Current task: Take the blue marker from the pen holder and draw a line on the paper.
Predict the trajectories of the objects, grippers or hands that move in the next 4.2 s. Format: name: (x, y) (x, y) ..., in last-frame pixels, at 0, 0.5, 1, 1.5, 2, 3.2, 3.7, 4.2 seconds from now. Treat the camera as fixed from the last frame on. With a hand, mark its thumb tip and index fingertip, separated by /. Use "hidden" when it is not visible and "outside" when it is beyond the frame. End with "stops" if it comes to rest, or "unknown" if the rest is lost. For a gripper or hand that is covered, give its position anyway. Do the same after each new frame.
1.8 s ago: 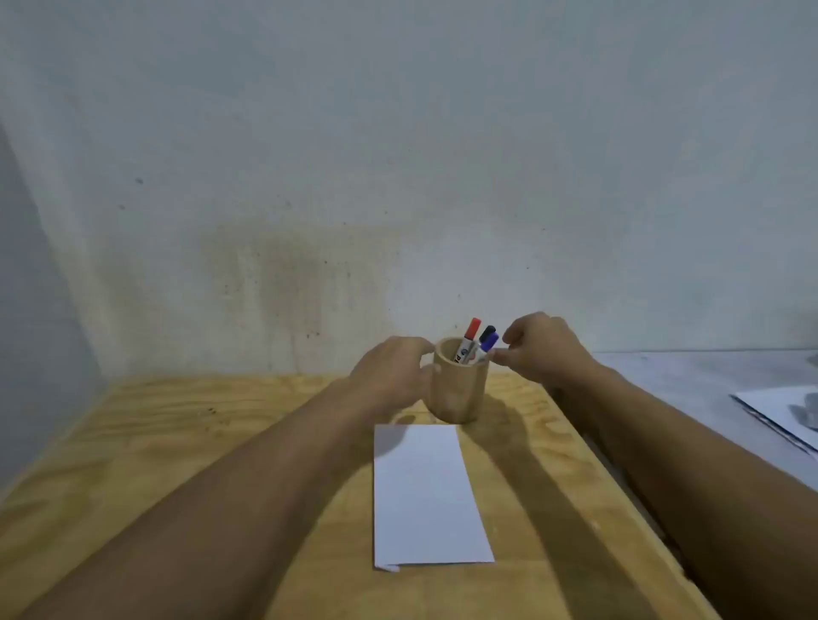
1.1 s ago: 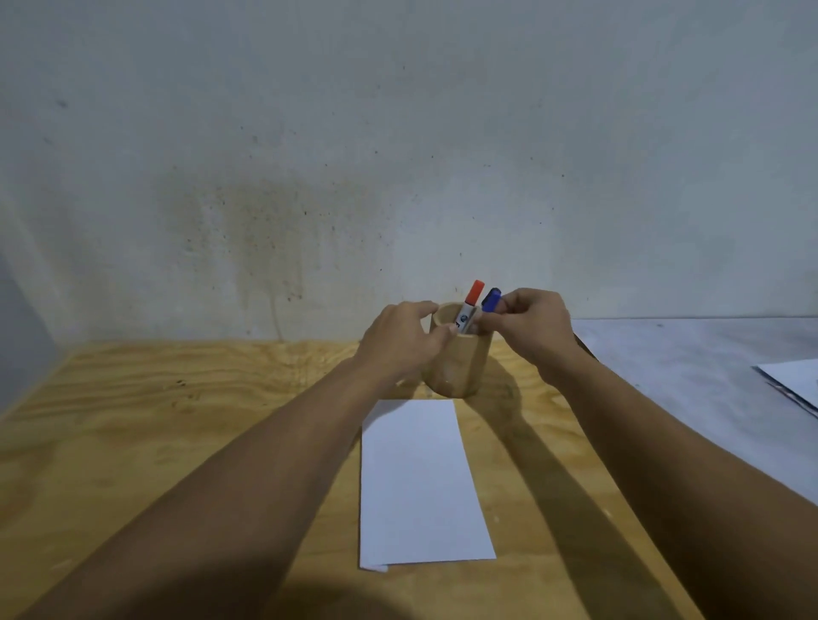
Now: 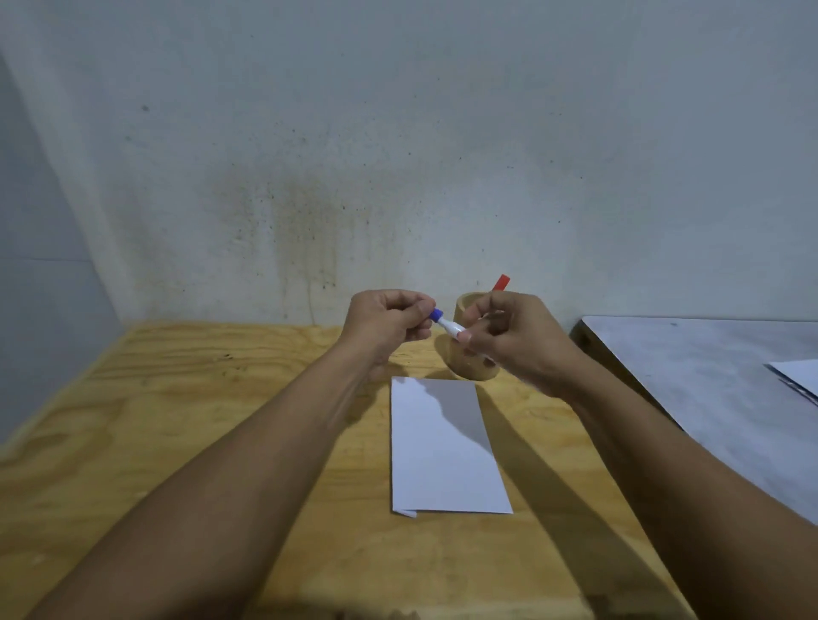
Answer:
blue marker: (460, 332) (484, 354) (453, 336) (445, 358) (446, 359) (450, 351) (449, 349) (523, 255)
blue marker cap: (435, 314) (358, 368) (366, 369) (366, 369) (366, 369) (375, 361) (390, 357) hidden
left hand: (429, 307)/(432, 307) (365, 376)/(365, 359) (404, 420)/(396, 396) (406, 423)/(397, 392) (407, 425)/(398, 394) (370, 370)/(374, 358) (387, 366)/(389, 353) (448, 330)/(453, 310)
right hand: (463, 335)/(468, 331) (452, 360)/(440, 335) (411, 357)/(414, 359) (406, 374)/(412, 374) (406, 378)/(411, 377) (422, 349)/(422, 354) (419, 351)/(415, 352) (542, 264)/(546, 268)

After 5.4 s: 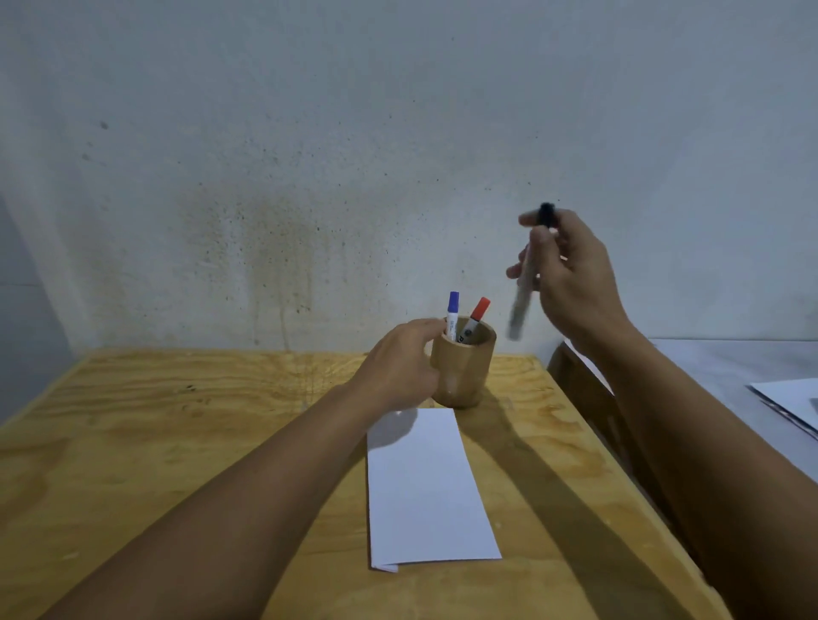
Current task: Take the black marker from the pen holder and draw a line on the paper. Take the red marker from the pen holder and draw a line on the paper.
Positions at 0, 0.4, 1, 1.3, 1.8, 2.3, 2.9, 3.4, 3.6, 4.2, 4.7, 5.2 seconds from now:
black marker: (528, 275) (482, 377) (439, 403) (439, 363) (430, 386) (433, 389) (433, 390) (455, 364) (434, 357) (452, 350) (525, 279) (486, 332)
black marker cap: (546, 215) (420, 337) (313, 411) (313, 412) (314, 414) (314, 414) (314, 414) (313, 415) (339, 396) (387, 378) (499, 341) (495, 327)
left hand: (438, 369)/(451, 320) (414, 341)/(426, 323) (324, 414)/(319, 389) (353, 413)/(347, 392) (394, 459)/(376, 435) (394, 459)/(374, 437) (393, 459)/(374, 436) (323, 416)/(333, 407) (333, 404)/(334, 392) (382, 389)/(378, 377) (423, 355)/(418, 337) (435, 373)/(453, 341)
right hand: (535, 229)/(520, 221) (445, 354)/(441, 359) (414, 395)/(398, 373) (408, 369)/(399, 376) (390, 408)/(396, 406) (391, 411)/(395, 406) (392, 416)/(395, 413) (415, 367)/(414, 361) (400, 363)/(408, 361) (412, 366)/(425, 356) (502, 286)/(494, 295) (478, 321)/(505, 306)

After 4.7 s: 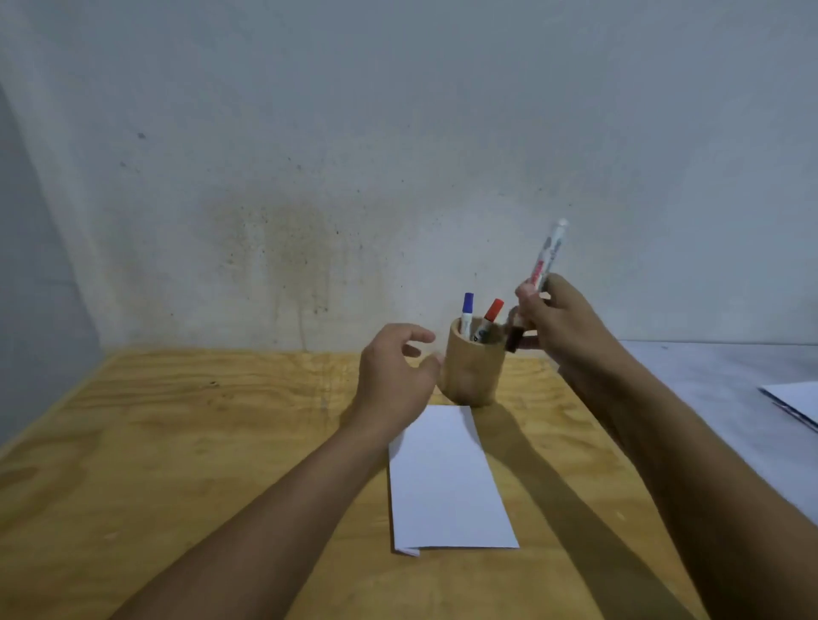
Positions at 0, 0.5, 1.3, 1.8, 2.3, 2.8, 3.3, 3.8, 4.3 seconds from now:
black marker: (539, 279) (499, 331) (497, 323) stops
red marker: (486, 325) (486, 325) (540, 228) (502, 342) (478, 393) (477, 347) (448, 372) (447, 387) (444, 388)
black marker cap: (514, 339) (509, 326) (502, 308) stops
red marker cap: (493, 309) (493, 309) (552, 176) (447, 313) (364, 376) (343, 401) stops
left hand: (440, 351)/(436, 334) (451, 370)/(468, 339) (444, 372)/(464, 333) (439, 321)/(449, 300) (364, 362)/(366, 371) (361, 404)/(340, 362) (404, 442)/(391, 426) (406, 444)/(394, 420) (405, 443)/(393, 418)
right hand: (517, 285)/(508, 294) (493, 320)/(518, 306) (547, 195)/(543, 189) (477, 320)/(473, 347) (448, 358)/(440, 359) (446, 369)/(431, 352) (414, 395)/(420, 389) (410, 406)/(414, 400) (408, 407)/(413, 402)

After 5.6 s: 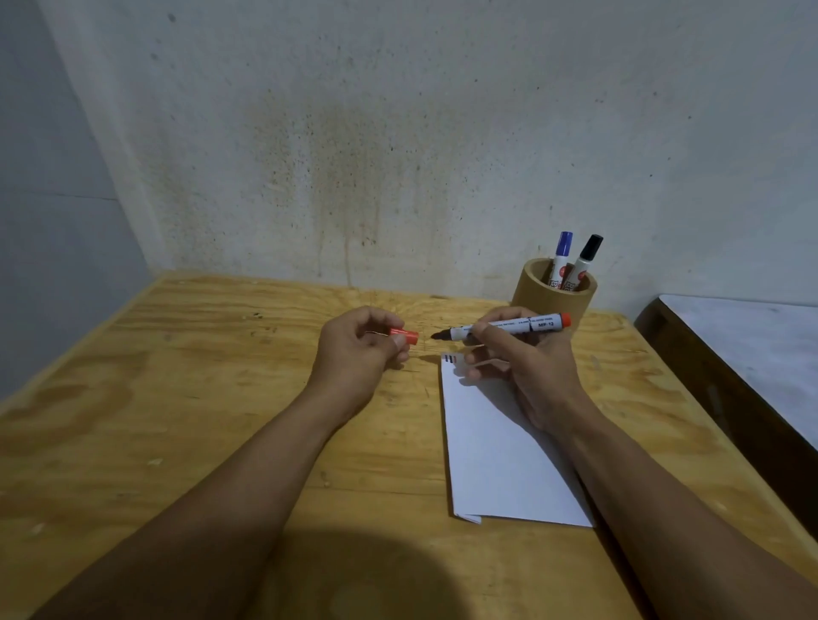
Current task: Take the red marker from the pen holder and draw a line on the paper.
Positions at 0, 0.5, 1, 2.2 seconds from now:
red marker: (505, 327) (493, 333) (508, 312) (582, 269)
red marker cap: (404, 336) (420, 342) (437, 326) (595, 252)
left hand: (399, 341)/(401, 328) (415, 350)/(416, 339) (433, 334)/(432, 321) (487, 306)/(532, 269)
right hand: (477, 327)/(479, 326) (463, 332)/(464, 334) (476, 312)/(467, 322) (573, 261)/(598, 247)

